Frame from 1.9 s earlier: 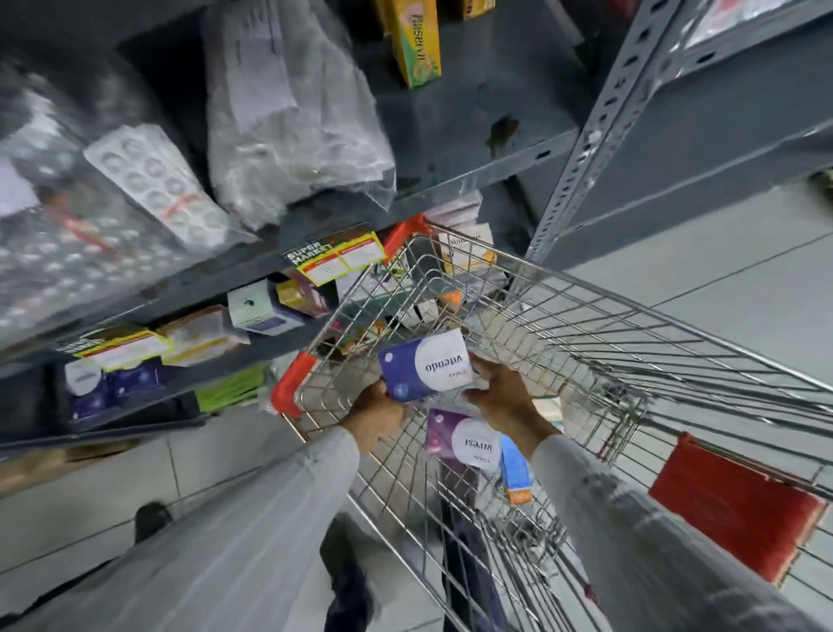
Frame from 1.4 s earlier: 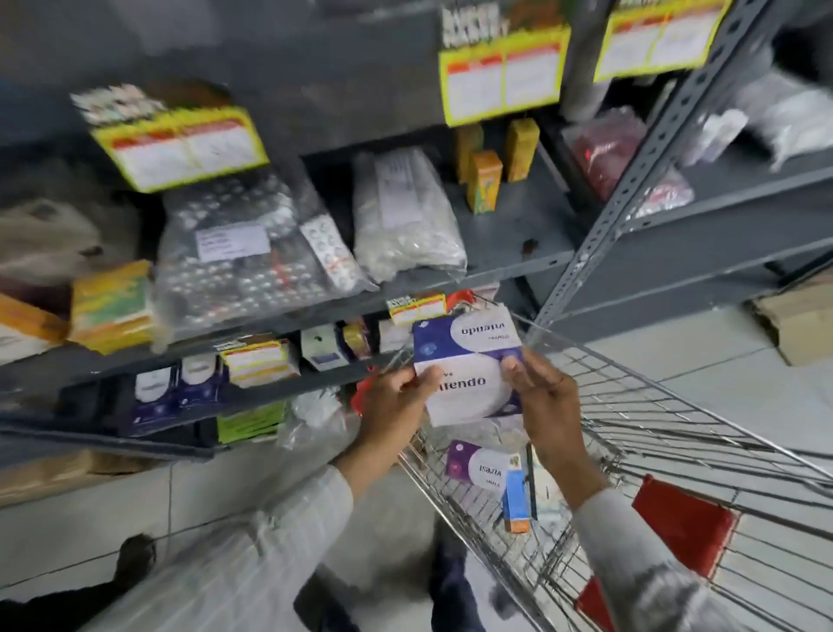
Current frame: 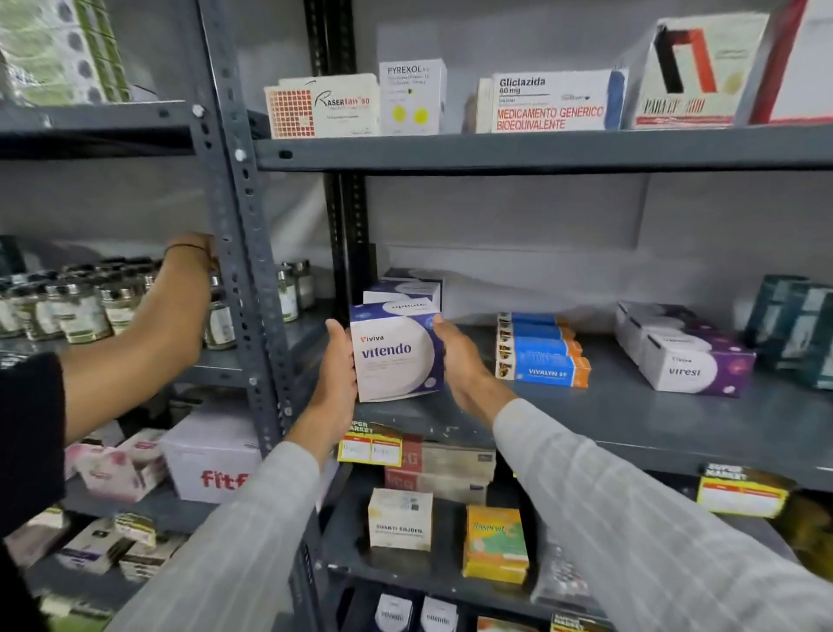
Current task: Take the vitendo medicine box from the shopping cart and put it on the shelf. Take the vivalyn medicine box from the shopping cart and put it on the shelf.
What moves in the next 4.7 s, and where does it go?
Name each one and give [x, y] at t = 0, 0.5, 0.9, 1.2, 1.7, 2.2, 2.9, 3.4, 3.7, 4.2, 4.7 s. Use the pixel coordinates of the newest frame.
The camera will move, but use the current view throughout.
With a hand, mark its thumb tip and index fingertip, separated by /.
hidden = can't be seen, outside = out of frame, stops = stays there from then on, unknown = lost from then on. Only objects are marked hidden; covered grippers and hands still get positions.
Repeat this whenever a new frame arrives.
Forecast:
blue and orange Vivalyn box: outside outside outside outside outside outside outside [588, 379] [548, 390] [555, 393] [555, 393]
left hand: [332, 318]/[382, 323] [394, 394]/[398, 379] outside outside outside outside [810, 606]/[776, 527] [517, 415]/[488, 397] [513, 418]/[488, 402] [554, 423]/[544, 400] outside
right hand: [437, 320]/[419, 328] [545, 414]/[539, 389] outside outside outside outside outside [639, 401]/[625, 372] [589, 395]/[580, 378] [697, 456]/[684, 437] outside

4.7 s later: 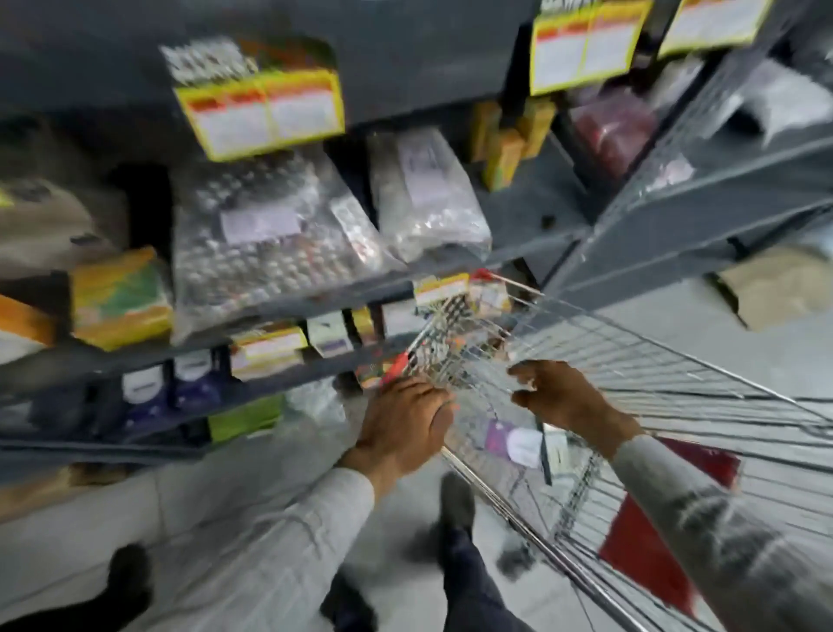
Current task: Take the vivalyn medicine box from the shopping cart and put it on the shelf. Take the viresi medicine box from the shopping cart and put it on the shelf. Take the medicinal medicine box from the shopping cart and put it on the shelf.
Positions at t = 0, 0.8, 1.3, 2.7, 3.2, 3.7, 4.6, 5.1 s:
purple and white Viresi box: [514, 443] [505, 433] [541, 380] outside stops
tall teal and white medicine box: [556, 452] [556, 452] [556, 452] [556, 452] [556, 452] [557, 440] [580, 370] outside
left hand: [446, 410]/[443, 409] [469, 416]/[458, 410] [472, 391]/[473, 365] outside [485, 377]/[482, 343] [507, 420]/[493, 386] [513, 382]/[519, 347] outside
right hand: [517, 395]/[509, 374] [522, 462]/[525, 423] [554, 423]/[576, 362] outside [518, 360]/[508, 343] [559, 467]/[570, 454] [579, 416]/[592, 384] outside

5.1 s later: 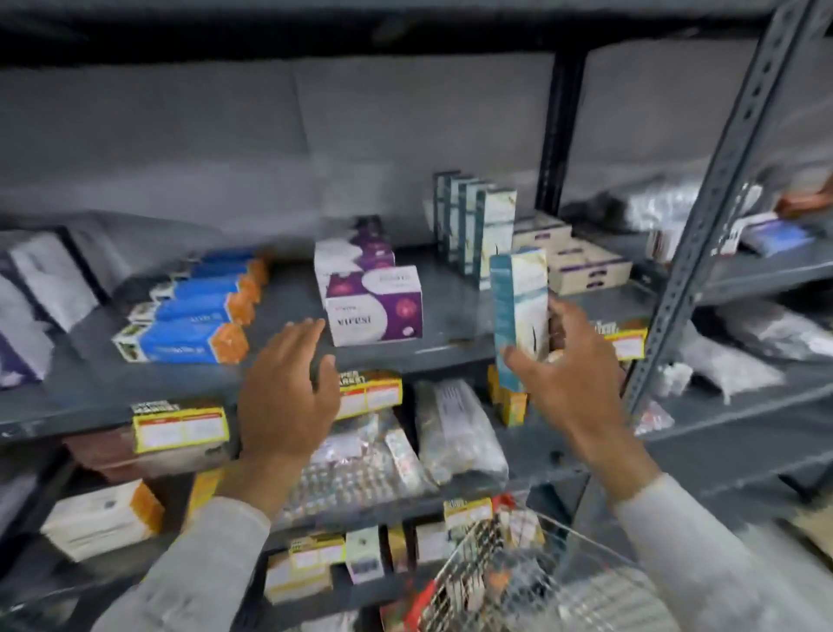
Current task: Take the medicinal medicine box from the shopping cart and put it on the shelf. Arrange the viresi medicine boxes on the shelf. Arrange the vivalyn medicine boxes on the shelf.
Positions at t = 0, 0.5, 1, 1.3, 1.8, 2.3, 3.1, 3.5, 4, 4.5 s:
tall teal and white medicine box: [521, 317] [494, 248] [510, 249] [518, 252] stops
left hand: [323, 361]/[315, 328] [312, 351]/[303, 344] [314, 349]/[303, 344] [313, 349]/[303, 341] [312, 349]/[304, 343] [311, 349]/[297, 344] [312, 348]/[296, 334] [312, 346]/[299, 328] [61, 386]/[67, 368] [59, 389]/[75, 376]
right hand: [505, 347]/[532, 312] [469, 297]/[517, 253] [486, 294]/[522, 287] [494, 297]/[526, 290] [495, 299]/[528, 282] [384, 310]/[404, 262] [371, 297]/[383, 266] [370, 300]/[384, 262] [216, 333]/[219, 311] [194, 340]/[199, 328]

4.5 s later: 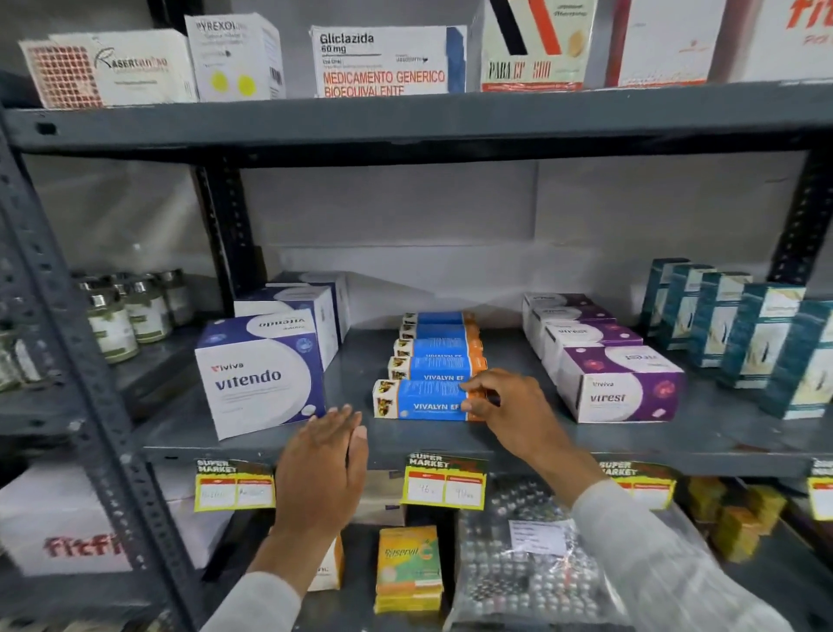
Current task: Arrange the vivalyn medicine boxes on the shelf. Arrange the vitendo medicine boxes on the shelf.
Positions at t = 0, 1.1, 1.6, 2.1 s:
left hand: [360, 429]/[356, 417] [173, 391]/[172, 372] [149, 337]/[223, 348] [166, 342]/[223, 342]
right hand: [463, 401]/[462, 388] [292, 368]/[310, 342] [244, 371]/[283, 339] [273, 427]/[294, 348]

